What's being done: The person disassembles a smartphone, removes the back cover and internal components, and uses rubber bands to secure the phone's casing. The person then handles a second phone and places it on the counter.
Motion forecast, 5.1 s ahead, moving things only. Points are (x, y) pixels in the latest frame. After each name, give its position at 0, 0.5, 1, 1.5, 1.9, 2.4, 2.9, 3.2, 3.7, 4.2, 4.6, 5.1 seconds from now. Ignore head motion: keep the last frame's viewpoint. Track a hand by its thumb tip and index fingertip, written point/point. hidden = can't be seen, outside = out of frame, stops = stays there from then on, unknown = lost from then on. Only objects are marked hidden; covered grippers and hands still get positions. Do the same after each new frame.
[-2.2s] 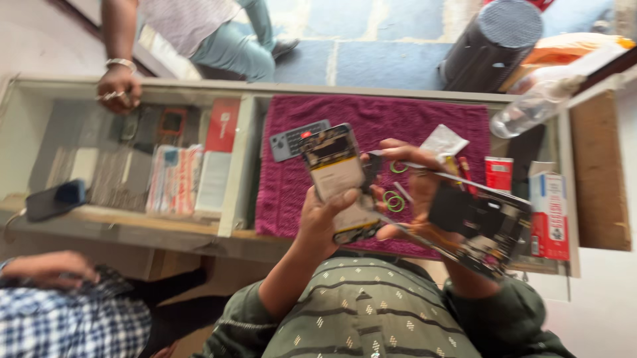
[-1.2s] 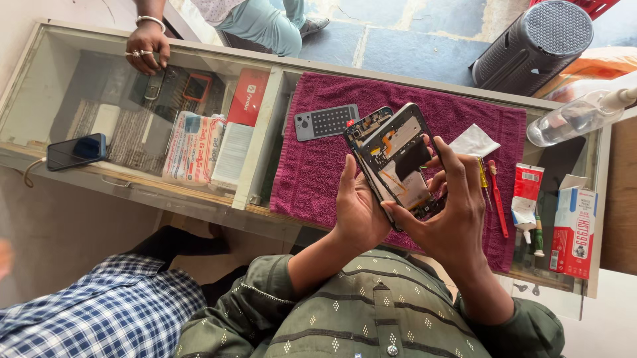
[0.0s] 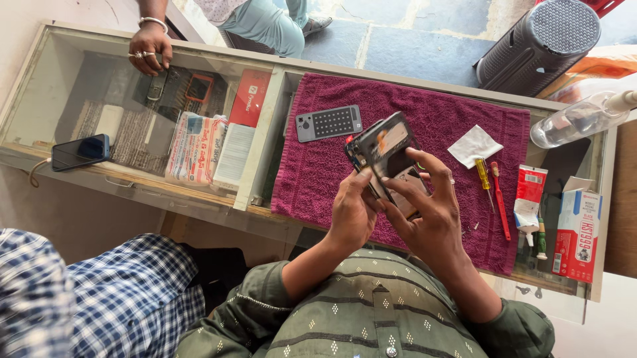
black phone housing frame: (396, 170) (399, 178) (402, 180) (409, 177) (414, 175) (414, 176) (410, 175) (409, 177) (411, 174) (413, 175) (409, 179) (412, 174)
left hand: (364, 168)/(381, 163) (364, 171)/(378, 161) (381, 174)/(389, 169) (398, 175)/(401, 167) (405, 174)/(409, 162) (403, 171)/(406, 161) (396, 171)/(403, 163) (390, 167)/(399, 163) (399, 174)/(405, 163) (398, 174)/(405, 162) (386, 169)/(398, 167) (396, 171)/(402, 159)
right hand: (381, 203)/(388, 182) (379, 215)/(386, 184) (384, 213)/(392, 184) (390, 213)/(401, 182) (392, 208)/(406, 184) (392, 210)/(404, 185) (389, 209)/(402, 187) (389, 207)/(402, 185) (389, 207)/(402, 183) (389, 206)/(402, 185) (386, 207)/(396, 187) (389, 205)/(402, 182)

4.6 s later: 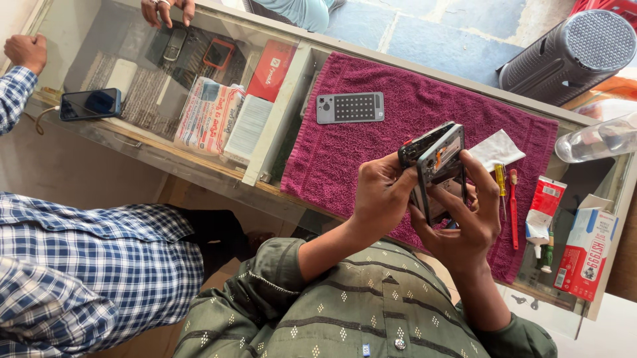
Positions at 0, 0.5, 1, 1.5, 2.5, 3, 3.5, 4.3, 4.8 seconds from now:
opened smartphone body with battery: (421, 171) (427, 167) (435, 169) (437, 169) (434, 173) (433, 173) (433, 173) (430, 172) (414, 174)
left hand: (421, 163)/(433, 164) (433, 168)/(440, 156) (442, 175)/(451, 160) (444, 174)/(451, 157) (433, 173)/(436, 151) (439, 177)/(441, 149) (441, 176)/(440, 148) (433, 172)/(436, 155) (416, 163)/(425, 153)

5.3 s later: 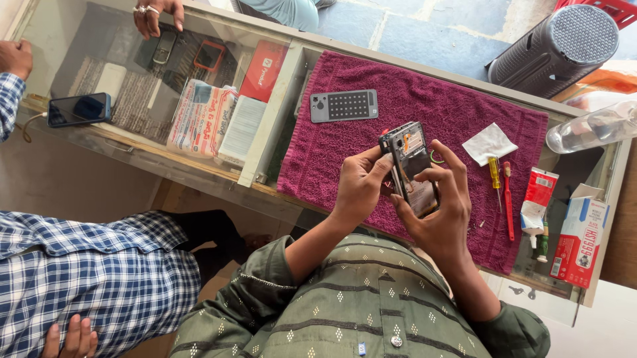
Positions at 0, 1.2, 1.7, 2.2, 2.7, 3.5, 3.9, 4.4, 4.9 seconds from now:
opened smartphone body with battery: (401, 173) (388, 206) (389, 210) (389, 210) (391, 211) stops
black phone housing frame: (414, 172) (402, 209) (407, 213) (409, 213) (411, 214) stops
left hand: (390, 154)/(404, 151) (394, 181)/(389, 164) (397, 182)/(390, 178) (403, 179)/(397, 180) (404, 179)/(400, 180) (405, 183)/(397, 181) stops
right hand: (395, 195)/(417, 175) (395, 213)/(401, 189) (404, 211)/(400, 178) (403, 209)/(402, 194) (402, 207)/(397, 185) stops

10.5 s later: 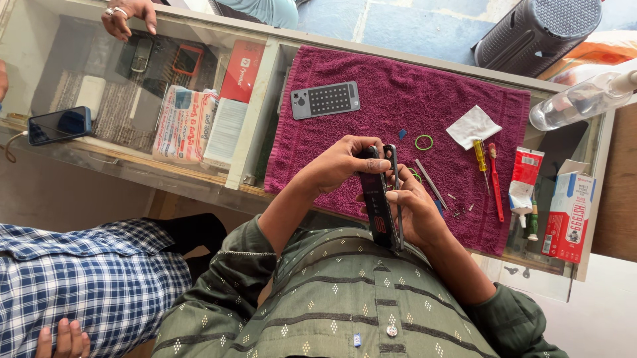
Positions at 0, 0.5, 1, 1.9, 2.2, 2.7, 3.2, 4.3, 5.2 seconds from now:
left hand: (385, 166)/(378, 166) (389, 168)/(381, 168) (390, 168)/(383, 168) (389, 168)/(381, 167) (388, 168)/(380, 168) (388, 167)/(379, 168) (388, 167)/(379, 169) (385, 162)/(380, 163) (395, 156)/(393, 134)
right hand: (389, 193)/(382, 167) (390, 193)/(383, 164) (391, 195)/(386, 165) (389, 195)/(385, 165) (388, 194)/(383, 165) (388, 193)/(384, 165) (388, 194)/(383, 165) (386, 186)/(378, 168) (395, 181)/(385, 155)

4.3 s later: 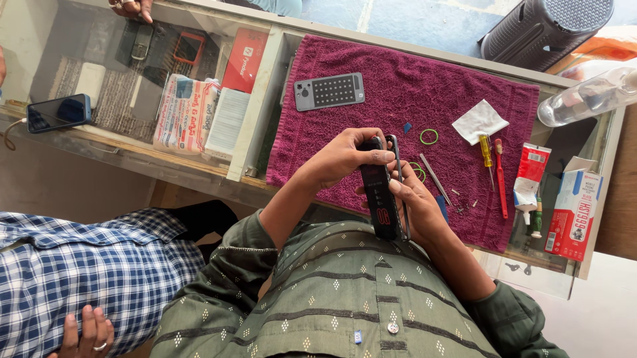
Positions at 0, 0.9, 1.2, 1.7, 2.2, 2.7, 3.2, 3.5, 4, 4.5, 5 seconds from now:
opened smartphone body with battery: (379, 189) (383, 186) (385, 188) (391, 173) (391, 174) (397, 172) (396, 168) (377, 181) (373, 183) (390, 207) (381, 229)
black phone housing frame: (399, 188) (397, 183) (396, 185) (395, 172) (394, 172) (398, 170) (398, 166) (380, 178) (377, 182) (394, 206) (384, 228)
metal tweezers: (436, 179) (436, 179) (436, 179) (436, 179) hidden hidden hidden hidden (433, 177) (507, 166) (450, 219)
left hand: (391, 156)/(385, 157) (402, 150)/(400, 128) (400, 156)/(395, 113) (383, 161)/(391, 159) (377, 146)/(391, 150) (378, 146)/(392, 142) (384, 179)/(392, 157) (358, 185)/(376, 161) (354, 184)/(377, 166) (363, 201)/(390, 188) (360, 211)/(381, 204)
right hand: (392, 181)/(382, 162) (400, 175)/(390, 149) (385, 188)/(392, 147) (377, 192)/(385, 139) (400, 167)/(404, 138) (404, 173)/(432, 132) (406, 175)/(425, 143) (438, 169)/(432, 153) (434, 185)/(437, 178) (517, 169)/(523, 170) (423, 209)/(420, 201)

